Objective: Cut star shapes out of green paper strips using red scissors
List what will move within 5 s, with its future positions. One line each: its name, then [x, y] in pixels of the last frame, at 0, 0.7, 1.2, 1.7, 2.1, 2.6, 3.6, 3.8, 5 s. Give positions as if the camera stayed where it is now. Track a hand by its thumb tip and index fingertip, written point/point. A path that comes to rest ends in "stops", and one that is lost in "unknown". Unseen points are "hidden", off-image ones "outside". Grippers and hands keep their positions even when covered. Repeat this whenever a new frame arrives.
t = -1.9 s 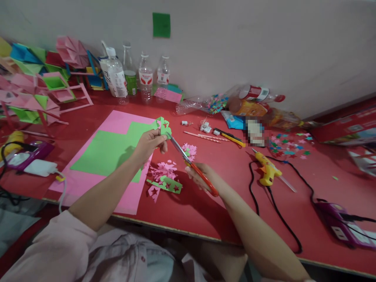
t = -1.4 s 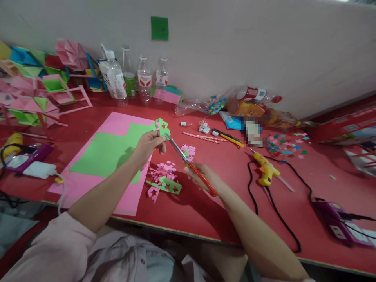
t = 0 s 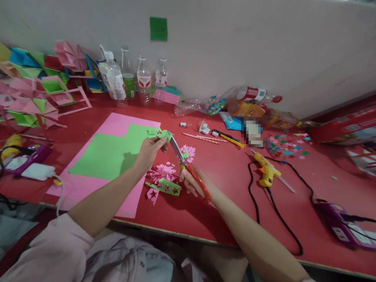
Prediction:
left hand: [167, 137]/[167, 146] [168, 137]/[167, 147] [167, 138]/[167, 147] [167, 137]/[165, 145] [167, 136]/[164, 140] [163, 135]/[160, 138] [163, 136]/[158, 139] [165, 138]/[161, 141] [169, 138]/[165, 142]

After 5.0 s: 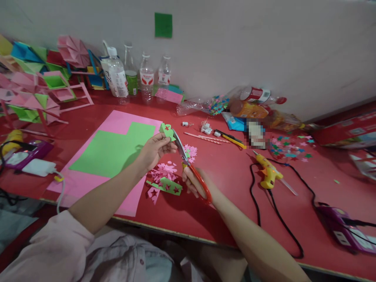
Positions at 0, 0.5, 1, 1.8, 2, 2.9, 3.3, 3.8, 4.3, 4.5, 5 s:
left hand: [172, 137]/[167, 141] [167, 133]/[166, 138] [165, 133]/[164, 138] [165, 134]/[163, 140] [165, 134]/[163, 141] [165, 134]/[163, 140] [164, 135]/[161, 138] [170, 137]/[165, 143] stops

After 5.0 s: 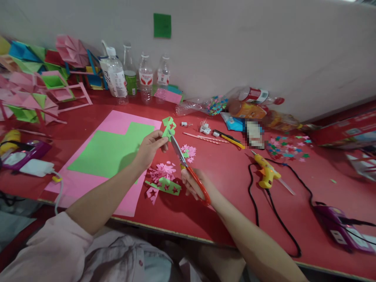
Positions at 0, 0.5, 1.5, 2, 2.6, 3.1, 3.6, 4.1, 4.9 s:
green paper strip with star cutouts: [169, 128] [172, 131] [169, 137] [170, 137] [168, 136] [167, 135] [167, 135] [171, 131] [173, 134]
left hand: [168, 138]/[165, 142] [162, 132]/[160, 137] [163, 134]/[163, 140] [164, 135]/[163, 141] [163, 134]/[162, 139] [163, 134]/[162, 139] [162, 134]/[162, 139] [164, 137]/[161, 144] [165, 137]/[162, 146]

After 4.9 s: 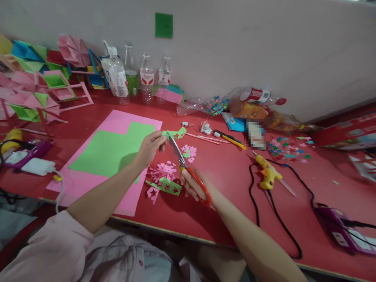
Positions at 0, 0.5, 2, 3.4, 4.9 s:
green paper strip with star cutouts: [173, 134] [173, 134] [166, 135] [166, 137] [170, 137]

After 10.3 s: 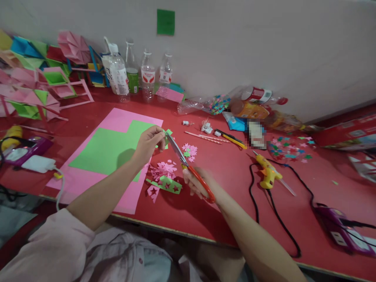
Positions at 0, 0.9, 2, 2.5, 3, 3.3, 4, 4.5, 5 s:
red-handled scissors: [188, 164] [188, 164] [187, 166] [186, 166] [186, 166] [198, 157] [209, 152] [209, 148] [222, 149]
green paper strip with star cutouts: [167, 137] [169, 138] [169, 140] [169, 139] [169, 140] [168, 141] [175, 166] [166, 174] [162, 169]
left hand: [165, 133]/[162, 136] [165, 134]/[164, 137] [168, 135]/[166, 138] [167, 136]/[165, 139] [167, 135]/[165, 139] [168, 135]/[166, 139] [183, 161]/[184, 160] [171, 171]/[176, 171] [162, 144]/[161, 139]
right hand: [180, 167]/[187, 180] [181, 167]/[184, 180] [180, 167]/[184, 181] [179, 167]/[183, 183] [177, 167]/[185, 182] [190, 158]/[190, 172] [192, 158]/[197, 163] [195, 154]/[203, 158] [207, 148]/[211, 160]

